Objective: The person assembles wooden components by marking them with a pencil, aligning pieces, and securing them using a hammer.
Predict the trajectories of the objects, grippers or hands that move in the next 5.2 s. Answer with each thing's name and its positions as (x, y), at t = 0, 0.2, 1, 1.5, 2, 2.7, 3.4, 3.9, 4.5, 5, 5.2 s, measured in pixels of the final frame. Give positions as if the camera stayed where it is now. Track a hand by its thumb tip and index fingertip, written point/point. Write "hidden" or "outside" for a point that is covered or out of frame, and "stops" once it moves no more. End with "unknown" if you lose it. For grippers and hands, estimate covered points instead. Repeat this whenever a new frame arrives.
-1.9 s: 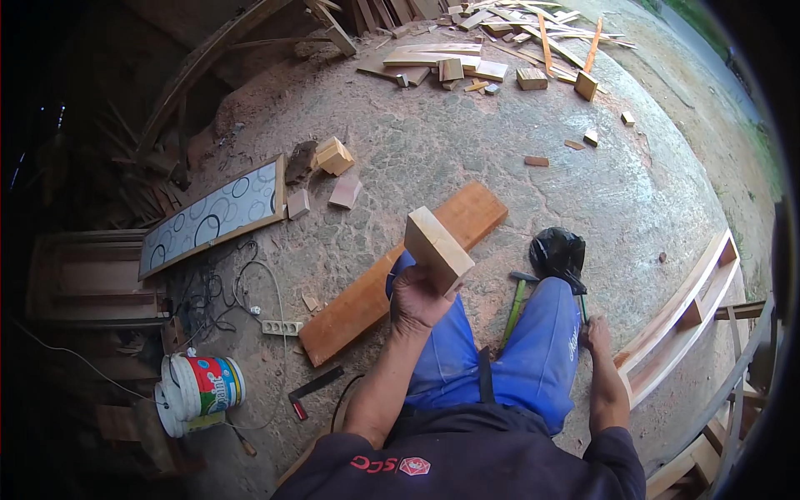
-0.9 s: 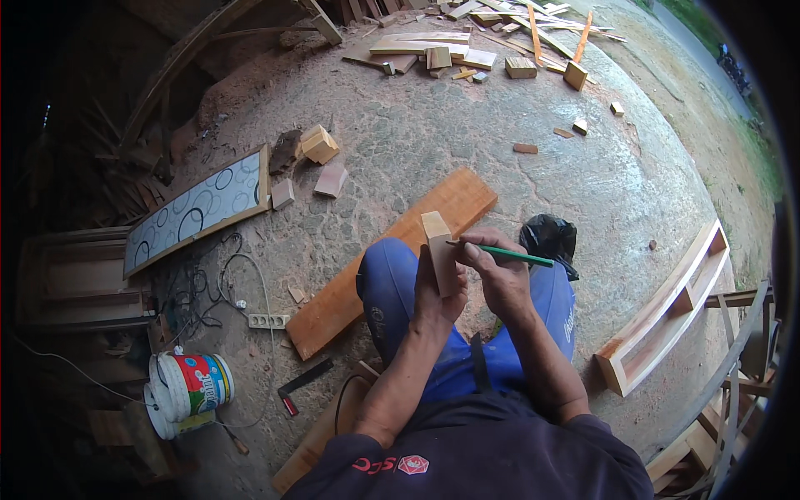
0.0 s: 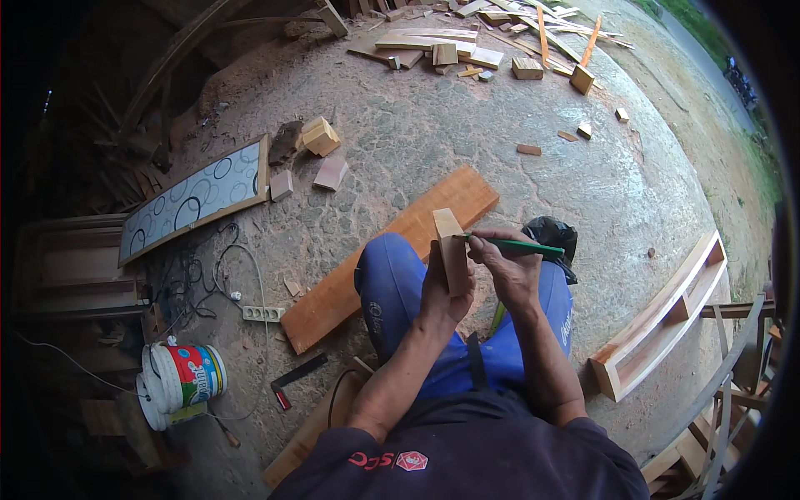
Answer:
small wooden block: (451, 250) (451, 251) (446, 258) (445, 301) (444, 301) (446, 234) (477, 226) (465, 265) (473, 266) (479, 241) (471, 229)
green pencil: (515, 245) (511, 240) (540, 257) (497, 252) (495, 249) (509, 277) hidden hidden hidden hidden hidden
long pale wooden plank: (312, 427) (312, 427) (312, 427) (312, 427) (312, 427) (312, 427) (312, 427) (300, 413) (305, 389) (345, 373) (346, 368)
left hand: (439, 244)/(456, 246) (436, 244)/(457, 242) (409, 227)/(436, 216) (430, 244)/(438, 268) (434, 244)/(436, 268) (400, 219)/(432, 207) (351, 331)/(320, 308) (373, 408)/(354, 378) (377, 373)/(359, 345) (357, 405)/(340, 376) (354, 412)/(336, 377)
right hand: (475, 242)/(474, 232) (473, 239)/(473, 230) (512, 259)/(509, 253) (465, 263)/(461, 256) (461, 261)/(457, 255) (480, 300)/(486, 300) (496, 224)/(495, 224) (481, 264)/(486, 266) (485, 271)/(487, 271) (489, 254)/(493, 254) (479, 244)/(483, 241)

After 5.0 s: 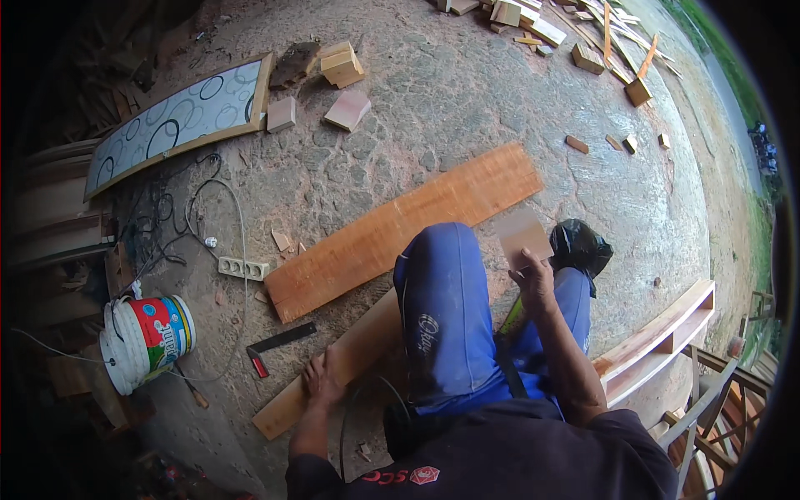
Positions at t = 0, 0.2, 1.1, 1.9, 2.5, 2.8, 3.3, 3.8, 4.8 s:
small wooden block: (524, 239) (518, 223) (443, 210) (455, 218) (455, 218) (455, 218) (455, 218) (453, 215) (450, 210)
long pale wooden plank: (344, 359) (346, 356) (448, 158) (484, 174) (461, 177) (453, 193) (457, 185) (440, 205) (427, 196)
left hand: (343, 381)/(327, 348) (341, 390)/(324, 351) (432, 203)/(404, 142) (436, 228)/(423, 170) (439, 225)/(421, 163) (447, 228)/(417, 181) (441, 217)/(421, 182) (495, 242)/(499, 237) (414, 163)/(406, 166)
right hand: (525, 252)/(525, 249) (517, 238)/(518, 233) (441, 232)/(443, 207) (467, 235)/(471, 219) (567, 250)/(567, 243) (572, 253)/(572, 250) (587, 254)/(588, 251) (551, 244)/(541, 247) (443, 218)/(450, 216)

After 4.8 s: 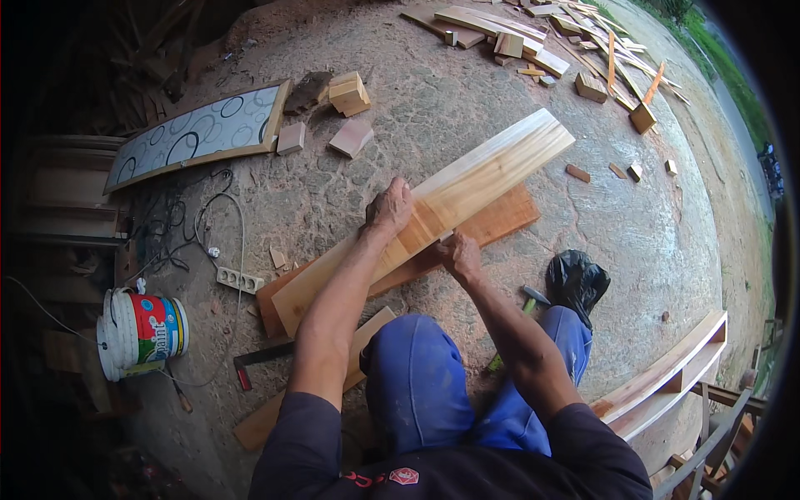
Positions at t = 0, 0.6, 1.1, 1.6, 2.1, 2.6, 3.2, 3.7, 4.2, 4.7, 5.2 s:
long pale wooden plank: (419, 219) (428, 211) (428, 212) (435, 209) (436, 212) stops
green-handled hammer: (528, 307) (528, 307) (528, 307) (528, 307) (529, 308) (521, 309) (516, 257) (476, 233) (464, 229) (465, 218) (482, 228)
metal nail: hidden hidden hidden hidden (418, 195) (431, 210) (439, 207) stops
left hand: (408, 186)/(402, 190) (416, 178)/(409, 185) (417, 177)/(410, 188) (420, 175)/(412, 183) (418, 197)/(420, 196) (433, 212)/(430, 212) (440, 210)/(436, 207) (438, 210)/(436, 207) (439, 212)/(437, 208) stops
right hand: (439, 246)/(447, 244) (434, 243)/(447, 239) (444, 240)/(446, 238) (444, 248)/(454, 228) (513, 310)/(532, 290) (509, 316)/(536, 300) (504, 290)/(519, 258) (492, 275)/(491, 233) (490, 267)/(481, 223) (493, 266)/(486, 217) (499, 269)/(494, 227)

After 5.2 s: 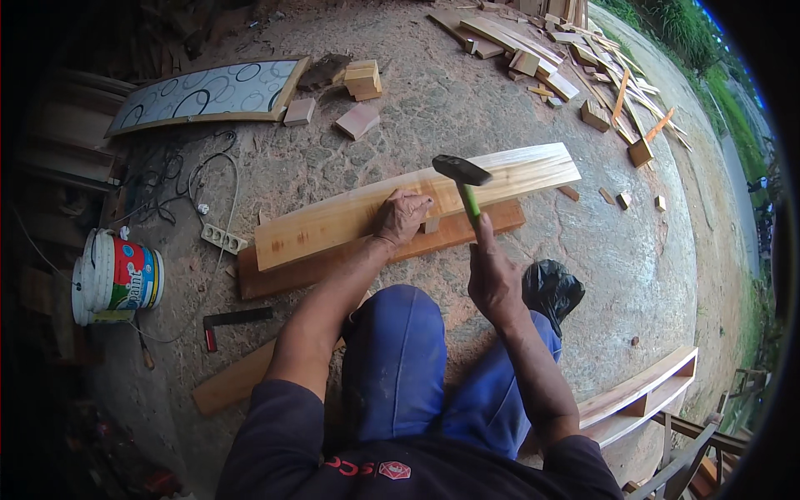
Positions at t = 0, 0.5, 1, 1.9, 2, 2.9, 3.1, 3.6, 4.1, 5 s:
green-handled hammer: (470, 200) (469, 212) (485, 217) (466, 234) (466, 227) (462, 225) (470, 207) (723, 357) (460, 215) (469, 221)
left hand: (429, 207)/(428, 204) (429, 207)/(428, 202) (424, 183)/(415, 178) (418, 181)/(412, 181) (418, 181)/(412, 181) (426, 179)/(412, 185) (427, 182)/(417, 185) (431, 179)/(424, 180) (429, 178)/(419, 182) (437, 194)/(424, 198)
right hand: (478, 256)/(480, 213) (477, 255)/(476, 217) (472, 253)/(490, 223) (484, 232)/(497, 225) (483, 230)/(496, 224) (474, 273)/(480, 234) (474, 264)/(483, 219) (632, 264)/(613, 229) (477, 265)/(478, 224) (483, 281)/(481, 243)

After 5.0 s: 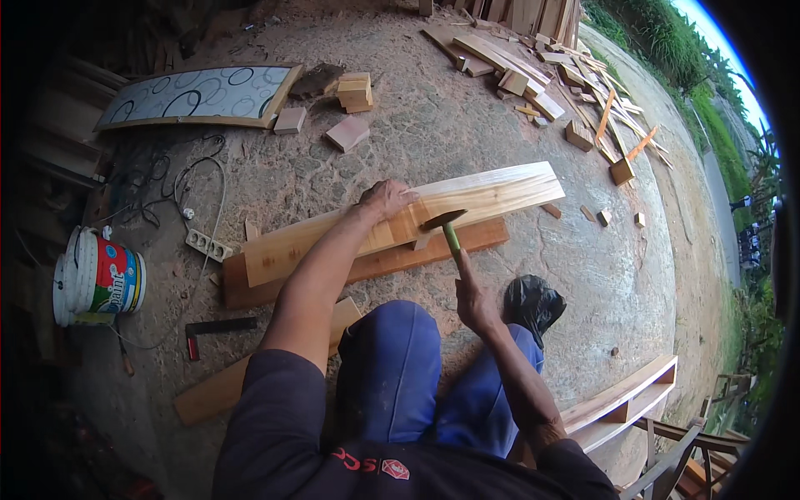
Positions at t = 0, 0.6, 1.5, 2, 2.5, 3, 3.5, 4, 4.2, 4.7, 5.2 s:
small wooden block: (420, 242) (420, 242) hidden hidden (347, 210) (384, 237) (393, 237) stops
long pale wooden plank: (405, 216) (392, 222) (395, 232) (356, 129) (351, 171) (370, 207) (376, 205) (382, 203) (376, 203) (376, 211) (376, 211)
green-handled hammer: (451, 237) (450, 185) (435, 292) (470, 285) (501, 288) (411, 291) (397, 274) (419, 287) (430, 294) stops
left hand: (416, 209)/(402, 212) (404, 198)/(392, 202) (436, 207)/(418, 206) (350, 68)/(340, 90) (320, 177)/(331, 180) (340, 225)/(361, 231) (386, 240)/(370, 211) (379, 237)/(381, 198) (374, 235)/(373, 197) (389, 212)/(377, 190) (432, 276)/(436, 262)
right hand: (463, 294)/(461, 258) (465, 255)/(475, 211) (426, 328)/(435, 305) (451, 314)/(462, 294) (475, 307)/(480, 294) (417, 322)/(407, 303) (401, 306)/(391, 285) (414, 313)/(411, 297) (485, 302)/(483, 301) (525, 319)/(525, 313) (551, 313)/(550, 314)

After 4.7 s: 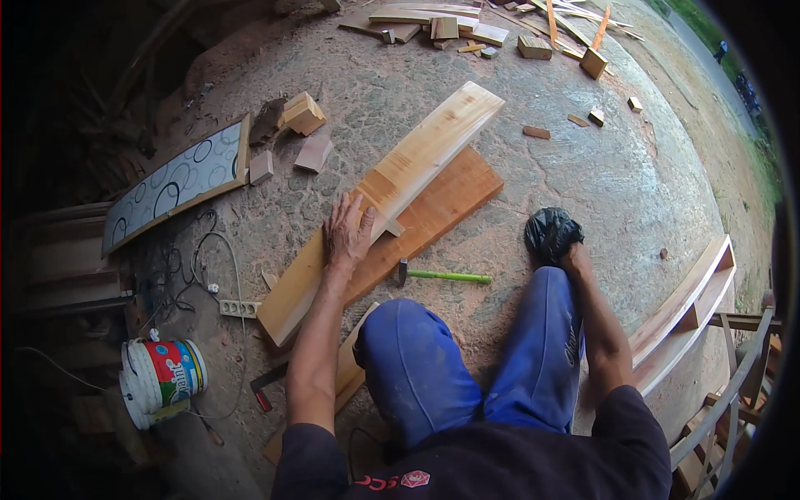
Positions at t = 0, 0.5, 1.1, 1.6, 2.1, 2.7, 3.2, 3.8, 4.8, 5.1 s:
green-handled hammer: (441, 275) (441, 275) (441, 275) (427, 277) (436, 247) (380, 210) (382, 209) (378, 206) (385, 255) (393, 284)
metal nail: hidden hidden (403, 244) (370, 211) (374, 211) (373, 209) (374, 209) (374, 214) hidden hidden
left hand: (373, 210)/(357, 194) (435, 255)/(435, 239) (405, 248)/(410, 244) (369, 214)/(368, 213) (376, 213)/(372, 211) (376, 213)/(373, 213) (376, 212)/(375, 211) (373, 217)/(371, 214) (365, 197)/(363, 195) (362, 199)/(362, 196)
right hand: (564, 252)/(562, 245) (581, 240)/(581, 241) (414, 233)/(417, 249) (459, 282)/(459, 273) (452, 277)/(448, 262) (430, 251)/(408, 210) (434, 248)/(411, 212) (423, 245)/(396, 205) (437, 272)/(410, 258) (441, 291)/(417, 282)

